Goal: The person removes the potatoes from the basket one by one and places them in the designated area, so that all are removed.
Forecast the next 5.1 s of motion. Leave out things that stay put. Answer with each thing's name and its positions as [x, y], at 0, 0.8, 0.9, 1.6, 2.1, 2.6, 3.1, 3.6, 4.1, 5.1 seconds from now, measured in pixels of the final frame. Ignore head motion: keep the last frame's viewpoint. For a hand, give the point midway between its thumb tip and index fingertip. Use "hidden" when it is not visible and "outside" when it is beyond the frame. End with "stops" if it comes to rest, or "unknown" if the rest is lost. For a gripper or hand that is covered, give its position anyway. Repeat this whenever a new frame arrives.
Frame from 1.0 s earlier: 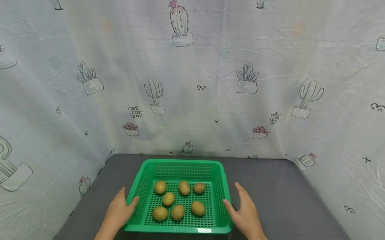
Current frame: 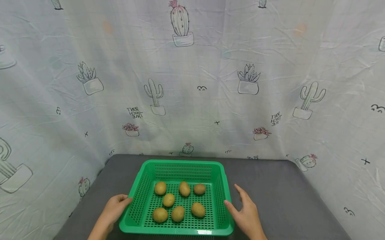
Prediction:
right hand: [228, 193] [227, 189] [227, 187] [221, 174] [215, 166] [207, 164] [199, 161] [196, 166] [195, 171] [196, 182]

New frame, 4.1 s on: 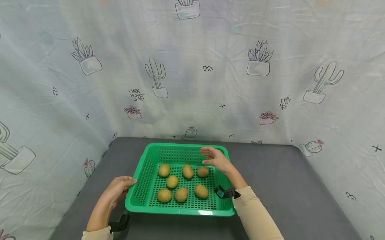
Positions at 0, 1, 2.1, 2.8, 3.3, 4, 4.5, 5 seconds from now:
small brown potato: [203, 172] [203, 172] [202, 171] [203, 171] [201, 165] [200, 158] [200, 153] [204, 152]
right hand: [199, 156] [200, 167] [200, 172] [199, 172] [196, 167] [195, 159] [196, 154] [199, 152]

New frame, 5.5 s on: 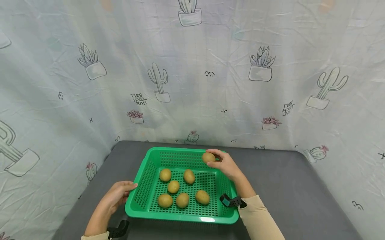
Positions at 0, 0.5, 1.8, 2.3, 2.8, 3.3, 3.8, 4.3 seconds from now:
small brown potato: [209, 158] [219, 155] [246, 167] [245, 175] stops
right hand: [204, 158] [216, 155] [242, 166] [243, 174] stops

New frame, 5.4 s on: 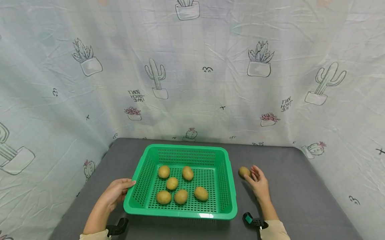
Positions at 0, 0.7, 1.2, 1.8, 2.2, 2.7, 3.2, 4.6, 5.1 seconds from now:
right hand: [248, 172] [249, 171] [247, 166] [243, 164] [236, 162] [226, 156] [212, 155] [194, 177] [194, 186]

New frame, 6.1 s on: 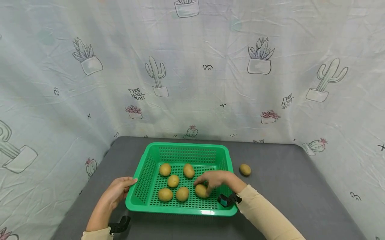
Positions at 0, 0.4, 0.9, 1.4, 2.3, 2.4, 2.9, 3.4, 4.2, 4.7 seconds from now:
oval yellow potato: [202, 191] [202, 191] [202, 191] [201, 189] [199, 185] [199, 185] [197, 180] [197, 172] [202, 160] [206, 154]
right hand: [197, 192] [199, 194] [198, 194] [197, 192] [195, 186] [195, 186] [192, 181] [192, 173] [197, 159] [203, 154]

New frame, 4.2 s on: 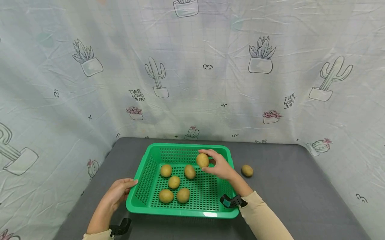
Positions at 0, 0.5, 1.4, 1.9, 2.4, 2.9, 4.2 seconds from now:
oval yellow potato: [203, 161] [207, 155] [212, 148] [228, 144] [246, 146] [254, 154] [264, 170]
right hand: [198, 160] [204, 155] [207, 148] [226, 144] [243, 146] [252, 153] [261, 169]

